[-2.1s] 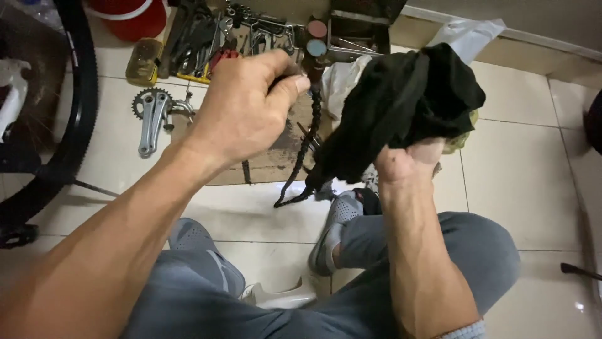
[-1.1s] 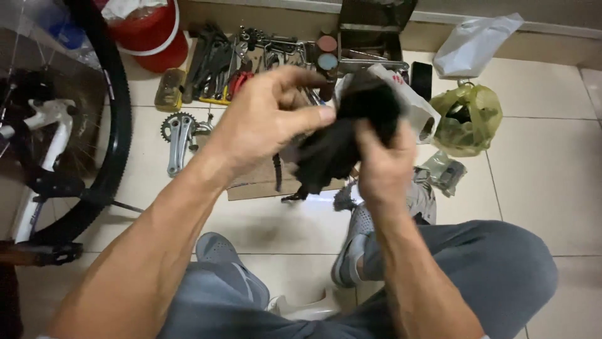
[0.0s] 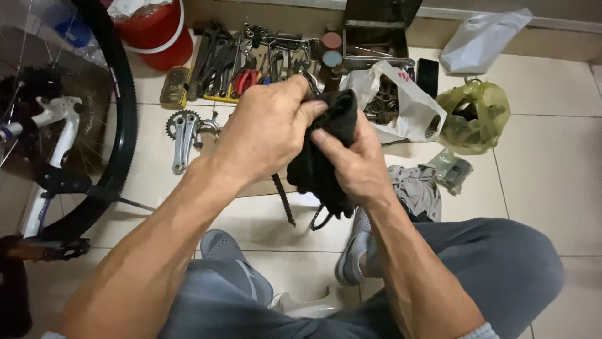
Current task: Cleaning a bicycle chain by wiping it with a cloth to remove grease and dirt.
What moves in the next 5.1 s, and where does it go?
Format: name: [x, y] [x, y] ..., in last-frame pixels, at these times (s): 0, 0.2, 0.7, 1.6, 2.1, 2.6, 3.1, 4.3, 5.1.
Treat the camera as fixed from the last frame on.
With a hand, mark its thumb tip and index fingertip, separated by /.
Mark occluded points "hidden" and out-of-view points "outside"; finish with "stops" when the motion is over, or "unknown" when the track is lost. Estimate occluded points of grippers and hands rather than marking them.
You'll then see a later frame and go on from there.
bicycle chain: [281, 193] [306, 121] [287, 184] [277, 170] [290, 101] [290, 125] [272, 166] [316, 133] [307, 159]
black cloth: [325, 146] [318, 157] [315, 121] [304, 139] [313, 138] [317, 151] [300, 162] [362, 144] [350, 162]
left hand: [323, 105]/[306, 115] [317, 92]/[295, 103] [305, 95]/[292, 108] [303, 81]/[294, 89] [295, 57]/[287, 72] [308, 90]/[298, 82] [297, 123]/[285, 148] [302, 131]/[313, 96] [297, 172]/[297, 165]
right hand: [316, 139]/[320, 113] [307, 158]/[315, 132] [299, 138]/[313, 112] [296, 139]/[304, 106] [328, 123]/[335, 101] [305, 127]/[323, 107] [291, 163]/[307, 147] [415, 109]/[410, 116] [334, 153]/[353, 118]

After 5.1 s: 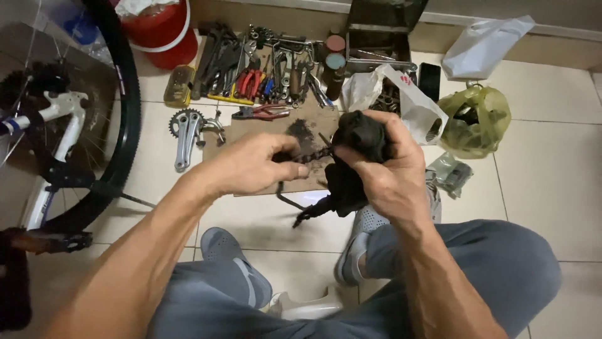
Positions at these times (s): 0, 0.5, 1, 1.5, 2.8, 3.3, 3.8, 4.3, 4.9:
bicycle chain: [310, 156] [270, 197] [309, 118] [302, 116] [317, 50] [318, 106] [352, 73] [288, 61] [266, 48]
black cloth: [353, 160] [324, 169] [311, 186] [303, 186] [317, 120] [318, 179] [340, 176] [338, 159] [321, 163]
left hand: [300, 168]/[300, 163] [321, 113]/[313, 138] [306, 74]/[291, 107] [307, 49]/[293, 83] [318, 51]/[297, 83] [322, 58]/[293, 91] [282, 15]/[273, 43] [338, 85]/[327, 97] [311, 57]/[298, 80]
right hand: [336, 151]/[356, 117] [312, 164]/[324, 118] [298, 174]/[311, 156] [291, 180]/[305, 168] [343, 98]/[344, 55] [304, 170]/[317, 156] [331, 158]/[342, 151] [316, 137]/[333, 129] [303, 142]/[313, 125]

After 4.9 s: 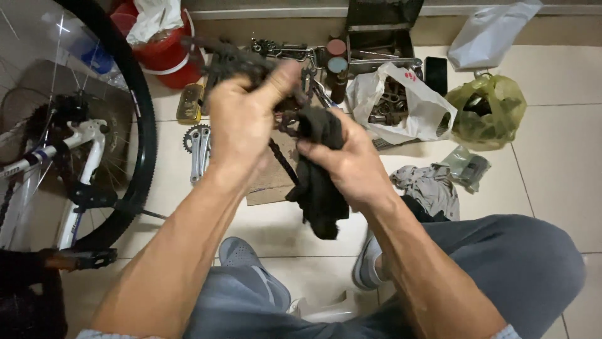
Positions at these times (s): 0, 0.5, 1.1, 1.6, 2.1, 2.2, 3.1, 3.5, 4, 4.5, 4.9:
bicycle chain: [254, 68] [282, 91] [269, 83] [285, 76] [280, 121] [272, 59] [282, 57] [292, 107] [302, 132] [297, 112] [289, 89]
black cloth: [318, 171] [328, 177] [324, 172] [302, 156] [320, 126] [309, 134] [325, 116] [348, 141] [341, 134] [337, 120] [309, 153]
left hand: [297, 72]/[289, 94] [284, 60]/[269, 95] [261, 46]/[249, 78] [282, 34]/[270, 62] [321, 37]/[305, 66] [317, 43]/[304, 68] [343, 34]/[332, 83] [289, 40]/[323, 56] [342, 77]/[332, 104] [289, 54]/[323, 62] [285, 45]/[322, 54]
right hand: [299, 153]/[308, 135] [327, 160]/[325, 145] [323, 146]/[326, 130] [300, 140]/[307, 113] [345, 90]/[334, 92] [332, 94]/[327, 90] [312, 121]/[338, 81] [355, 115]/[374, 91] [357, 57]/[354, 56] [361, 92]/[360, 71] [307, 134]/[324, 92]

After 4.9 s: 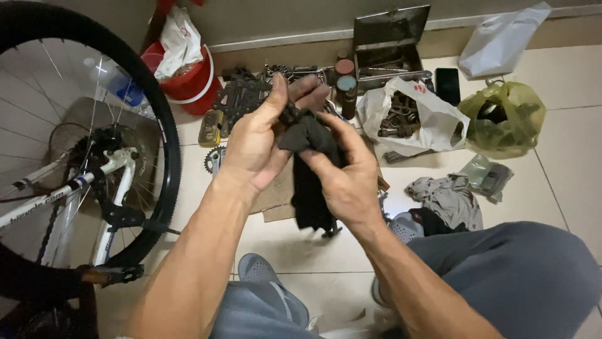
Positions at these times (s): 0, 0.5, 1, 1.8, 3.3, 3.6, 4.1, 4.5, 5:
bicycle chain: [287, 113] [270, 100] [309, 107] [303, 91] [287, 90] [291, 78] [284, 81] [298, 92] [298, 92]
black cloth: [309, 169] [328, 156] [335, 193] [325, 177] [365, 184] [323, 172] [332, 163] [331, 173] [333, 173]
left hand: [279, 76]/[317, 79] [319, 102]/[304, 115] [311, 90]/[296, 100] [316, 87]/[303, 94] [287, 90]/[281, 78] [297, 92]/[302, 83] [289, 88]/[291, 85] [305, 99]/[311, 100] [305, 102]/[312, 97]
right hand: [307, 152]/[321, 113] [329, 144]/[340, 111] [331, 188]/[340, 171] [321, 172]/[327, 150] [379, 168]/[381, 146] [336, 158]/[333, 136] [346, 149]/[346, 125] [343, 126]/[351, 120] [339, 125]/[346, 118]

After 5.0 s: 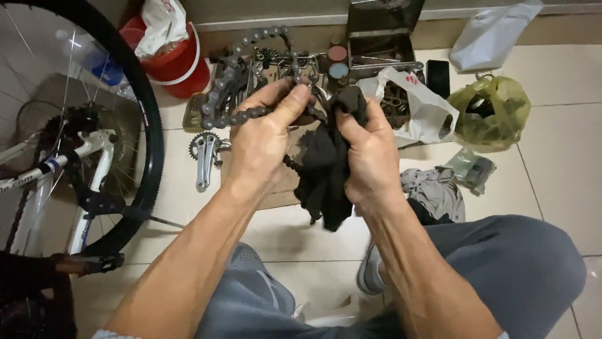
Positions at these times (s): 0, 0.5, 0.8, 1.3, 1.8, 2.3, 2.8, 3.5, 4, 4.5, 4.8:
bicycle chain: [295, 73] [302, 72] [301, 70] [302, 61] [298, 63] [298, 62] [264, 102] [265, 95] [307, 92] [302, 70] [319, 91]
black cloth: [328, 162] [330, 163] [329, 150] [328, 150] [332, 155] [361, 124] [328, 154] [323, 151] [332, 176] [319, 133] [329, 160]
left hand: [304, 85]/[310, 80] [310, 82]/[305, 79] [315, 83]/[305, 81] [312, 85]/[309, 91] [296, 74]/[307, 82] [257, 46]/[282, 56] [301, 70]/[316, 131] [301, 71]/[296, 129] [287, 77]/[290, 75] [298, 76]/[307, 79] [307, 82]/[313, 82]
right hand: [337, 111]/[344, 105] [338, 110]/[338, 99] [327, 114]/[325, 99] [326, 114]/[327, 103] [342, 111]/[338, 106] [382, 97]/[385, 76] [337, 105]/[337, 104] [330, 114]/[327, 87] [351, 120]/[347, 124] [331, 105]/[326, 72] [356, 88]/[344, 95]

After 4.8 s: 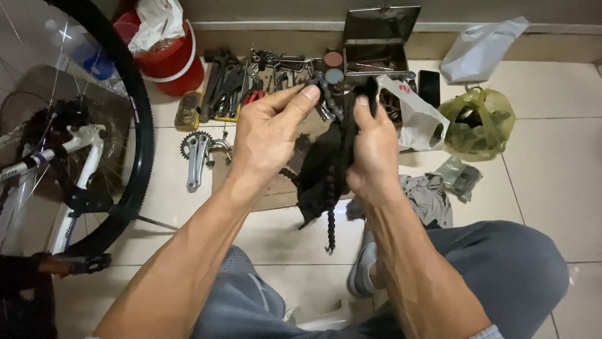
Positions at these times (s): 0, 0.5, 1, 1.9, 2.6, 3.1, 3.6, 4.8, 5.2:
bicycle chain: [326, 97] [292, 187] [317, 122] [295, 143] [276, 112] [307, 122] [285, 120] [273, 84] [267, 96]
black cloth: [331, 165] [329, 171] [349, 169] [353, 195] [328, 167] [324, 204] [317, 232] [290, 136] [316, 166]
left hand: [316, 89]/[320, 88] [329, 100]/[333, 102] [319, 135]/[309, 107] [298, 135]/[299, 119] [315, 113]/[313, 106] [295, 73]/[289, 71] [251, 32]/[248, 31] [273, 32]/[258, 34] outside
right hand: [361, 96]/[348, 102] [353, 89]/[340, 88] [360, 124]/[363, 111] [366, 163]/[360, 152] [324, 135]/[320, 119] [324, 193]/[329, 189] [317, 228]/[320, 220] [285, 135]/[293, 135] [327, 133]/[325, 125]

